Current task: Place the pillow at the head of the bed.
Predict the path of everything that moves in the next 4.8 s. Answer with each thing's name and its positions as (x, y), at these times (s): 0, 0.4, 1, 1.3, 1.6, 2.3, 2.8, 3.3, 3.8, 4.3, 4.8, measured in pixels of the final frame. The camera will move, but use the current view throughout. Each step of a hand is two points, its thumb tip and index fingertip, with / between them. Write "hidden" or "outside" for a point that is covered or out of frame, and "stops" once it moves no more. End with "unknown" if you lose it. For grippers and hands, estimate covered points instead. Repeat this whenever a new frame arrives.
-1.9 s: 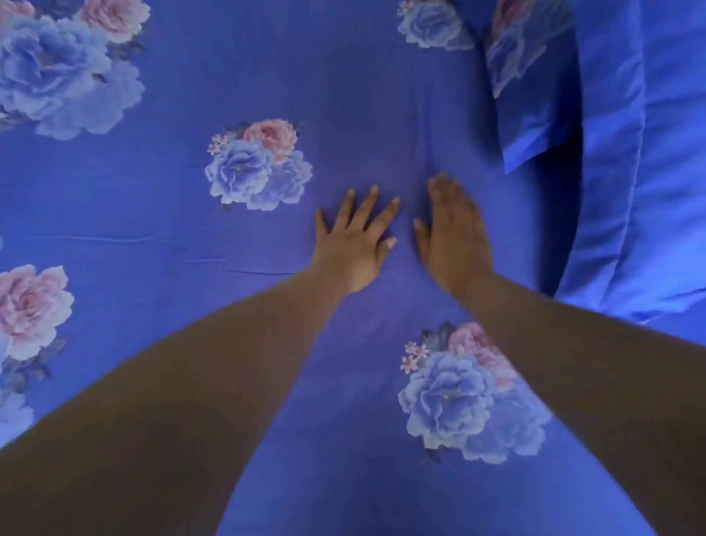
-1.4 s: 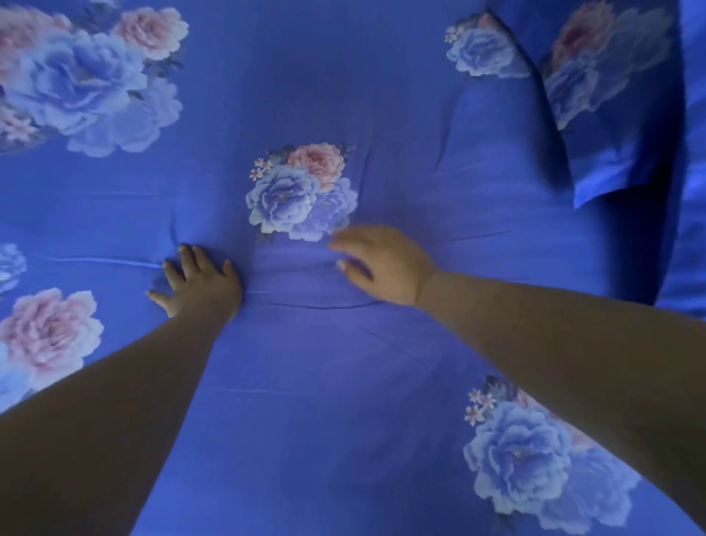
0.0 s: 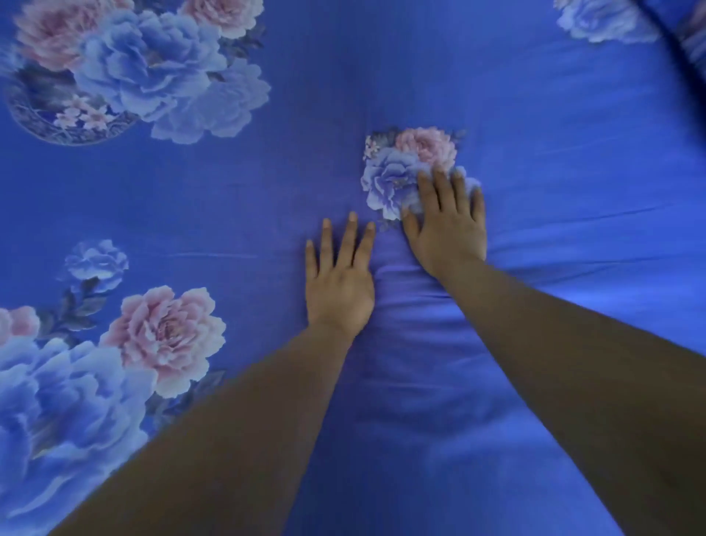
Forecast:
left hand: (361, 271)/(363, 230) (152, 281)/(146, 254) (132, 284)/(122, 259) (132, 283)/(124, 256) (133, 283)/(126, 262) (119, 288)/(115, 254) (4, 265)/outside outside (104, 434)/(129, 390) outside outside
right hand: (408, 210)/(427, 170) (185, 402)/(180, 375) (155, 243)/(156, 231) (295, 111)/(326, 99) (52, 211)/(57, 210) (218, 214)/(237, 181) (83, 320)/(84, 298) outside (111, 485)/(148, 416) (232, 502)/(252, 443) outside

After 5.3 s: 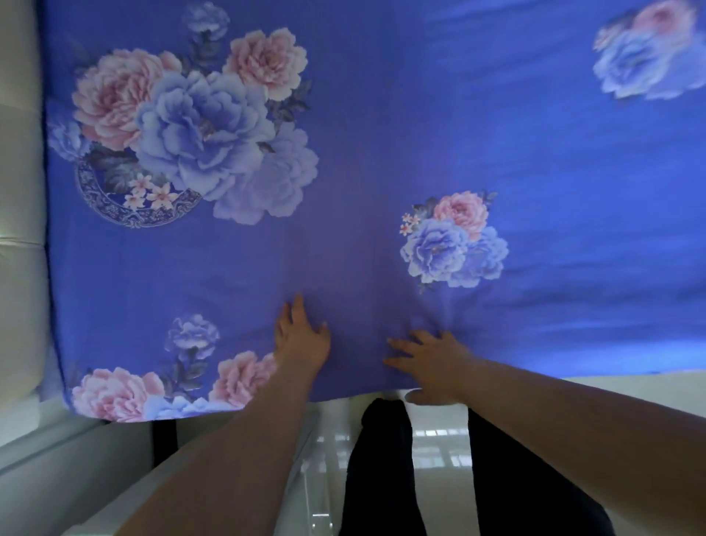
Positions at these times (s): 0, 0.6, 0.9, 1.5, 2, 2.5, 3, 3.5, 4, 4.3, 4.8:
blue floral pillow: hidden outside outside outside outside outside (666, 62) (368, 145) (146, 157) (178, 181) (135, 179)
left hand: (323, 321)/(297, 295) (624, 155)/(596, 168) (652, 102)/(633, 115) (632, 85)/(639, 77) outside outside (702, 35)/(663, 74) (268, 102)/(276, 127) outside (119, 217)/(81, 207) (423, 73)/(413, 45)
right hand: (405, 389)/(389, 354) outside outside outside outside outside outside (464, 112)/(481, 143) (124, 153)/(177, 130) (216, 202)/(245, 184) (498, 86)/(497, 89)

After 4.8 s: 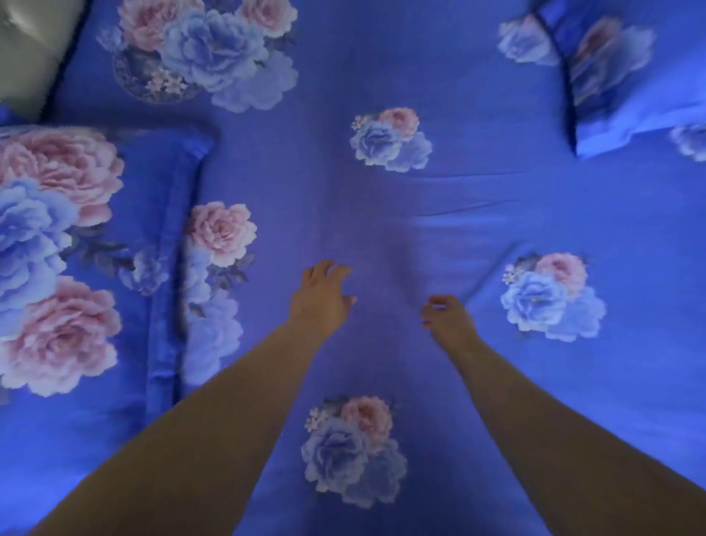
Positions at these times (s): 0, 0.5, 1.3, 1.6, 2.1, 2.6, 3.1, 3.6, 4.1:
blue floral pillow: (634, 64) (634, 64) outside outside outside outside (689, 304) (427, 364) (384, 340)
left hand: (345, 295)/(341, 266) (551, 256)/(510, 215) (540, 275)/(505, 219) (540, 272)/(505, 218) (481, 228)/(453, 219) (566, 268)/(538, 266) (607, 326)/(548, 273) (328, 339)/(335, 336) (343, 399)/(303, 372)
right hand: (415, 311)/(417, 309) (589, 252)/(587, 248) (634, 113)/(624, 120) (630, 168)/(614, 175) (603, 360)/(599, 365) (698, 394)/(683, 386) outside (504, 364)/(516, 328) (430, 376)/(463, 380)

